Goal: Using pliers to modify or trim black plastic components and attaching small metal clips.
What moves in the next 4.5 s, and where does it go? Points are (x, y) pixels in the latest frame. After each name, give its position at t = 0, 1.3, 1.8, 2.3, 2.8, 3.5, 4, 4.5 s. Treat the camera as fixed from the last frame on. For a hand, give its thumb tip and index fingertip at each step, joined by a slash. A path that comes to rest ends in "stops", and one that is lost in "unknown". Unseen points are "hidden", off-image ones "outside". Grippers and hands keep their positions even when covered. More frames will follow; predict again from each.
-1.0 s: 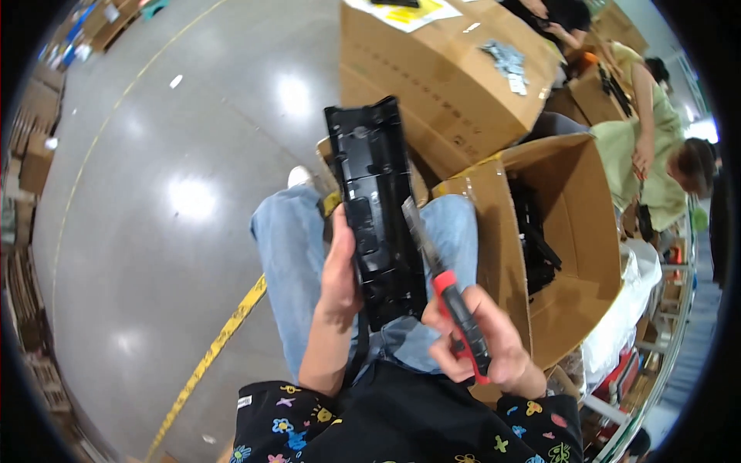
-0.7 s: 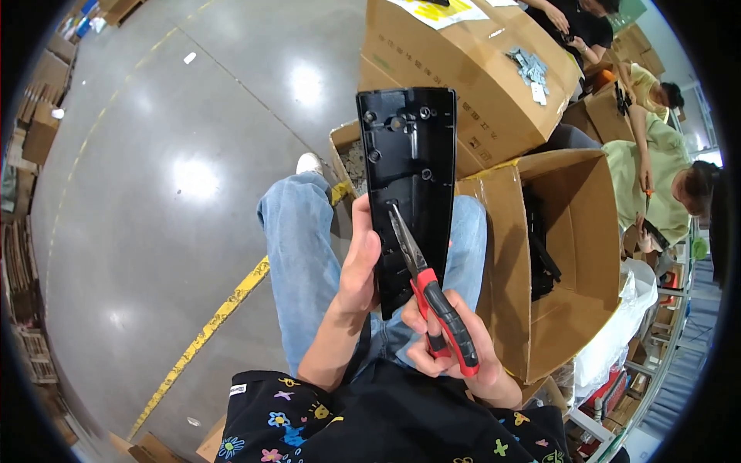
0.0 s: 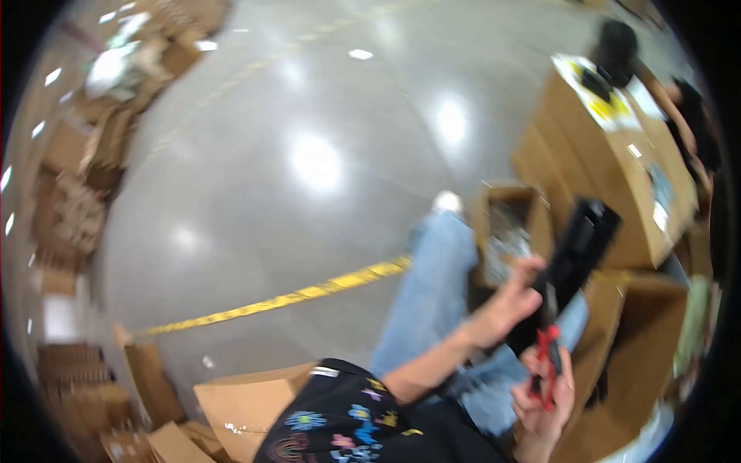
red and black needle-nose pliers: (548, 339) (518, 341) (517, 354) (511, 363) (535, 372) (554, 315) (564, 302) (564, 344)
tapered black plastic housing: (567, 266) (538, 252) (536, 262) (549, 267) (559, 273) (540, 254) (538, 253) (522, 254)
left hand: (538, 300)/(540, 262) (495, 298)/(505, 247) (486, 307)/(521, 282) (500, 318)/(513, 274) (504, 334)/(521, 277) (508, 308)/(497, 254) (507, 304)/(497, 255) (486, 288)/(504, 253)
right hand: (568, 380)/(543, 347) (531, 387)/(492, 353) (529, 397)/(492, 363) (514, 408)/(486, 369) (561, 409)/(511, 385) (569, 339)/(576, 307) (587, 310)/(584, 292) (519, 365)/(545, 334)

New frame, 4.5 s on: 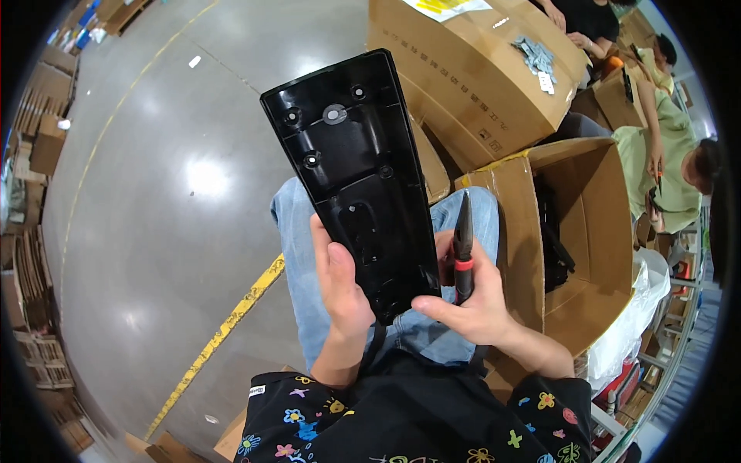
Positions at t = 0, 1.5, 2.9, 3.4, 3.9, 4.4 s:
red and black needle-nose pliers: (463, 257) (584, 139) (427, 266) (405, 183) (379, 203) (445, 164)
tapered black plastic housing: hidden (511, 24) (454, 142) (302, 112) (283, 130) (349, 105)
left hand: (320, 243)/(339, 192) (420, 136)/(421, 122) (443, 136)/(463, 145) (299, 93)/(304, 93) (276, 98)/(284, 95) (369, 116)/(365, 104)
right hand: (418, 301)/(433, 255) (569, 122)/(568, 132) (446, 241)/(426, 222) (409, 191)/(410, 182) (380, 207)/(384, 204) (425, 162)/(429, 166)

